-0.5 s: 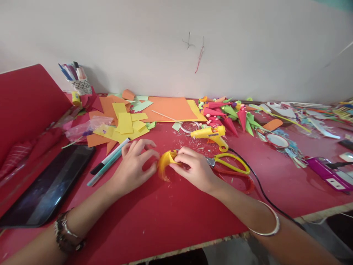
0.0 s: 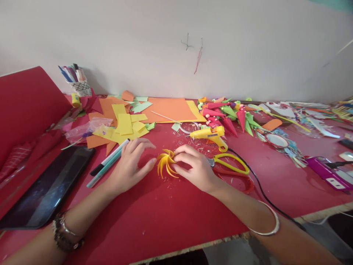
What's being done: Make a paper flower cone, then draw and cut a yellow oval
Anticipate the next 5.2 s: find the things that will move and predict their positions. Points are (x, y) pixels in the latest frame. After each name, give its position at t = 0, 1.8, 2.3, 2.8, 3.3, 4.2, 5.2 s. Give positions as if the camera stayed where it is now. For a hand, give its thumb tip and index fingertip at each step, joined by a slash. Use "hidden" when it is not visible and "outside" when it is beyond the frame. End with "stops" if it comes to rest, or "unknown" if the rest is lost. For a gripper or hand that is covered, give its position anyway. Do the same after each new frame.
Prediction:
yellow curled paper flower: (167, 163) (160, 170) stops
crumpled clear pinkish plastic bag: (88, 130) (88, 130) (92, 122) (87, 113) (85, 120) (90, 113) (89, 129)
orange paper strip: (111, 147) (111, 147) (111, 147) (111, 147) (109, 136) hidden (97, 143)
right hand: (174, 164)/(173, 165) (177, 164)/(169, 167) (177, 165)/(169, 167) (177, 166)/(168, 168) (176, 167)/(168, 170) (177, 166)/(169, 170) (227, 131)/(233, 136)

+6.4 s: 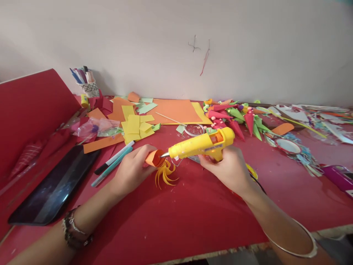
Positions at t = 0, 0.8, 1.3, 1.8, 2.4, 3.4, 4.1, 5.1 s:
orange paper cone: (154, 158) (149, 152) (150, 152) (134, 157) (128, 168) (131, 159) (91, 112) (116, 114)
yellow hot glue gun: (205, 144) (201, 139) (204, 137) (209, 134) (196, 139) (194, 140) (194, 148) (190, 142)
left hand: (157, 161)/(155, 156) (151, 154)/(150, 148) (151, 155)/(150, 148) (148, 153)/(143, 153) (140, 152)/(144, 154) (145, 151)/(145, 152) (110, 113)/(107, 113) (123, 124)/(116, 126)
right hand: (200, 154)/(212, 161) (203, 152)/(205, 148) (200, 152)/(205, 146) (202, 149)/(208, 149) (192, 155)/(194, 156) (191, 156)/(195, 157) (188, 161)/(193, 149) (190, 153)/(194, 143)

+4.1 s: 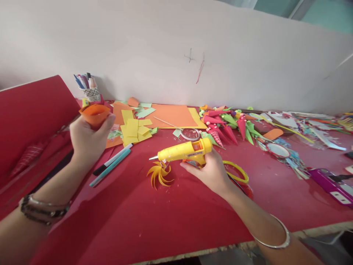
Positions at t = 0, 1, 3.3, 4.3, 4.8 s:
orange paper cone: (95, 116) (116, 117) (141, 153) stops
yellow hot glue gun: (189, 151) (185, 145) (203, 132) (207, 126) (206, 126)
long translucent glue stick: hidden hidden (138, 121) (148, 146) (153, 157)
left hand: (112, 117)/(109, 117) (123, 127)/(117, 129) (82, 152)/(95, 141) unknown
right hand: (183, 162)/(188, 152) (185, 155)/(189, 146) (204, 140)/(203, 132) (210, 135)/(211, 131) (209, 137)/(210, 132)

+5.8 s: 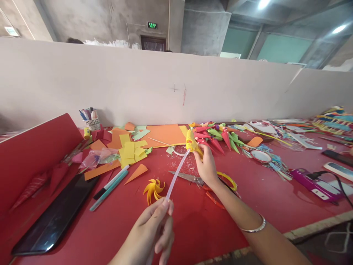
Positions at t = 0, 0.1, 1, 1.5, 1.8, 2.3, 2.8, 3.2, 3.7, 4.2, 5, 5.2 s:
yellow hot glue gun: (191, 142) (192, 141) (194, 139) (197, 136) (194, 137) (196, 136) (188, 139) (191, 139) (188, 141) (185, 141) hidden hidden
long translucent glue stick: (172, 186) (172, 194) (179, 191) (179, 192) (173, 194) (173, 194) (180, 206) (177, 211) (169, 221) (171, 217) hidden hidden
left hand: (169, 199)/(172, 219) (170, 196)/(175, 215) (179, 195)/(182, 209) (177, 196)/(182, 212) (175, 196)/(176, 207) (173, 194)/(177, 207) (187, 187)/(188, 199) (182, 186)/(184, 195) (177, 178)/(178, 193) (181, 177)/(187, 188) (210, 153)/(216, 153) (195, 197)/(204, 201)
right hand: (196, 152)/(196, 147) (197, 151)/(197, 146) (197, 150)/(199, 145) (201, 149)/(203, 142) (198, 150)/(200, 143) (199, 151)/(201, 143) (193, 153)/(193, 146) (196, 152)/(198, 145) (193, 157)/(196, 147) (191, 156)/(192, 147) unknown

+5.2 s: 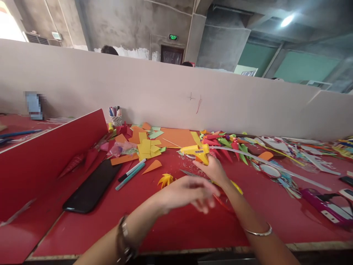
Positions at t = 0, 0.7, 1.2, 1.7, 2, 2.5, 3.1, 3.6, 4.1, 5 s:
orange paper cone: (153, 166) (153, 166) (153, 166) (153, 166) (153, 166) (159, 162) (163, 159) (167, 165) stops
yellow hot glue gun: hidden (201, 154) (204, 154) (205, 154) (205, 155) (203, 155) (203, 156) (200, 160) (199, 163) (198, 164)
long translucent glue stick: hidden (254, 153) (251, 153) (243, 152) (243, 152) (241, 152) (236, 151) (231, 152) (230, 153) (228, 152)
white marker with black cap: (132, 170) (135, 167) (137, 166) (137, 166) (146, 162) (134, 166) stops
teal pen: (131, 176) (134, 172) (132, 168) (132, 168) (145, 168) (132, 172) stops
left hand: (209, 186)/(217, 190) (114, 175)/(105, 163) (173, 178)/(171, 167) (158, 169)/(158, 161) (151, 170)/(149, 160) (162, 168)/(157, 162) (163, 167)/(163, 159) (164, 171)/(167, 166) (162, 167)/(166, 162) (163, 167)/(166, 162)

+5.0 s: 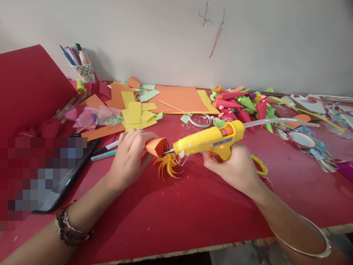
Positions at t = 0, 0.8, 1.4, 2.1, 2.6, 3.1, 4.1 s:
orange paper cone: (157, 147) (157, 150) (159, 144) (159, 154) (160, 155) (160, 163) (155, 156)
long translucent glue stick: (282, 120) (294, 121) (302, 123) (306, 124) (309, 125) (311, 123) (299, 135)
left hand: (154, 146)/(158, 140) (156, 151)/(156, 136) (162, 151)/(154, 145) (164, 167)/(153, 156) (162, 167)/(154, 167) (167, 173)/(166, 168) (154, 147)/(159, 149)
right hand: (204, 154)/(212, 161) (208, 152)/(217, 159) (210, 150)/(218, 158) (212, 149)/(219, 156) (211, 149)/(220, 157) (211, 152)/(219, 159) (196, 156)/(204, 160)

